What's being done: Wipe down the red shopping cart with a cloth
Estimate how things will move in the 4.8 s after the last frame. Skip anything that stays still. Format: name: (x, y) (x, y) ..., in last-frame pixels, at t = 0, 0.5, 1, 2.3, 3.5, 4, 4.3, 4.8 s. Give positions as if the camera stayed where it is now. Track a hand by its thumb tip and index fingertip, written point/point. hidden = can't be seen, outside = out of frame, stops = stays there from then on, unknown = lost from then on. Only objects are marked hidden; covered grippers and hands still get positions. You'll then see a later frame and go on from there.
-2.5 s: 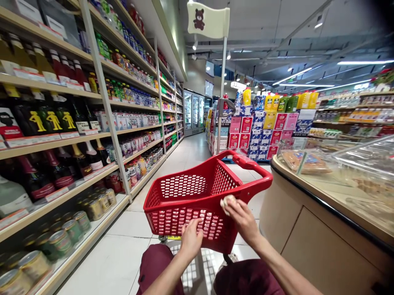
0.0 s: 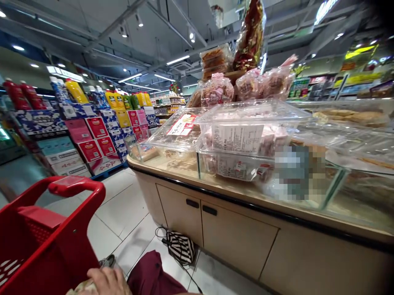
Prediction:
small white cloth: hidden (88, 212) (81, 239) hidden outside outside outside outside

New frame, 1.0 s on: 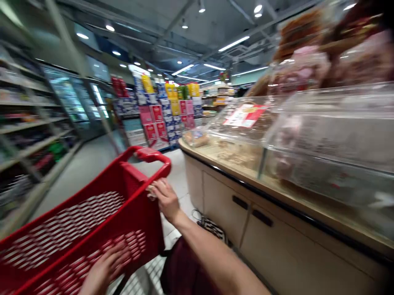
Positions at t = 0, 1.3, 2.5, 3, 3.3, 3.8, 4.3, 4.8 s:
red shopping cart: (86, 238) (60, 280) (60, 280) (60, 280) (67, 268) (67, 263) (57, 281) (60, 273)
small white cloth: (152, 193) outside outside (60, 279) (94, 291) (117, 231) (119, 214) (148, 184)
left hand: (114, 255)/(121, 254) outside outside outside outside outside/(90, 289) (77, 293)/(80, 254) (81, 291)/(83, 252)
right hand: (154, 200)/(148, 194) outside outside outside outside (126, 259)/(112, 262) (134, 204)/(123, 203) (145, 194)/(136, 190)

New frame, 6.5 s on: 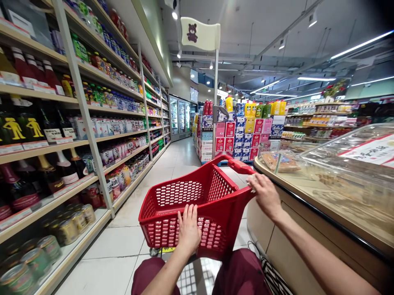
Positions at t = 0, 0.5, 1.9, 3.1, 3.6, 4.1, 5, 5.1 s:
small white cloth: (251, 184) (228, 191) (190, 207) (183, 236) (197, 211) (228, 234) (247, 183) (258, 179)
left hand: (195, 228)/(196, 206) (193, 230)/(193, 206) (150, 243)/(149, 218) (155, 247)/(157, 224) (177, 241)/(180, 219) (198, 239)/(202, 216) unknown
right hand: (253, 190)/(243, 181) (242, 197)/(233, 189) (190, 216)/(182, 206) (181, 242)/(174, 236) (200, 234)/(193, 226) (231, 233)/(221, 226) (253, 191)/(244, 183) (256, 189)/(248, 180)

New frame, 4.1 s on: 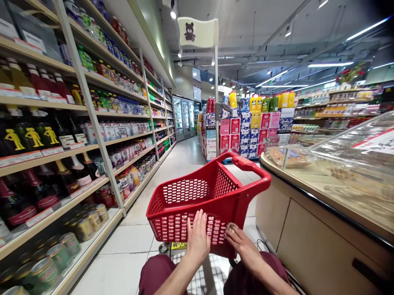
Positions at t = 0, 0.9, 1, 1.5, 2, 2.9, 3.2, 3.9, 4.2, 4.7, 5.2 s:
red shopping cart: (204, 206) (203, 204) (203, 204) (202, 203) (201, 209) (201, 207) (202, 207) (201, 202) (202, 199) (204, 196) (205, 195)
small white cloth: (230, 229) (249, 179) (261, 175) (226, 189) (231, 187) (237, 184) (234, 186) (216, 193) (223, 194) (211, 198) (202, 197)
right hand: (234, 228)/(223, 222) (255, 187)/(246, 179) (259, 185)/(250, 176) (241, 196)/(230, 188) (238, 195)/(229, 187) (237, 195)/(228, 186) (235, 196)/(226, 186) (224, 205)/(215, 192) (237, 194)/(229, 185) (225, 196)/(215, 190) (226, 194)/(217, 186)

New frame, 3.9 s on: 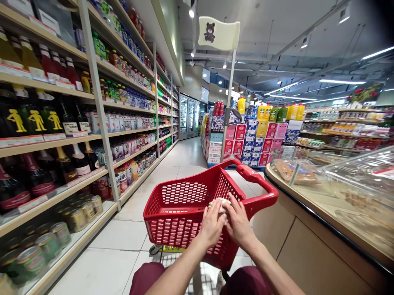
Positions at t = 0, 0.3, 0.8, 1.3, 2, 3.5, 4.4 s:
red shopping cart: (204, 212) (206, 209) (208, 206) (209, 204) (206, 200) (210, 198) (211, 197)
small white cloth: (222, 205) (228, 207) (215, 209) (206, 207) (184, 203) (198, 204) (178, 210)
left hand: (221, 215)/(221, 200) (219, 210)/(223, 203) (205, 212)/(211, 205) (201, 209)/(203, 203) (186, 205)/(190, 198) (192, 208)/(196, 202) (176, 213)/(181, 208)
right hand: (229, 219)/(221, 203) (245, 210)/(236, 198) (230, 209)/(221, 201) (232, 207)/(222, 196) (226, 203)/(220, 194) (220, 206)/(214, 196) (221, 209)/(216, 195)

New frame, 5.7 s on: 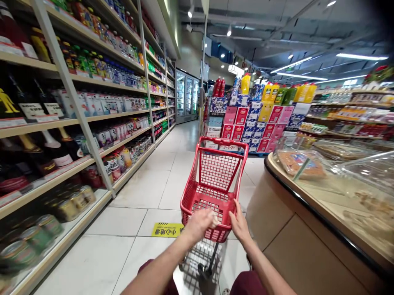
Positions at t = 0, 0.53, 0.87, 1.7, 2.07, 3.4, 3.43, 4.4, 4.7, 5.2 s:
small white cloth: (213, 220) (200, 215) (192, 211) (187, 212) (187, 212) (217, 220) (224, 223) (233, 220) (236, 219) (214, 219)
right hand: (232, 211)/(234, 199) (232, 211)/(233, 199) (231, 211)/(232, 200) (231, 210)/(229, 201) (231, 210)/(229, 200) (218, 230)/(211, 221) (223, 231)/(216, 221) unknown

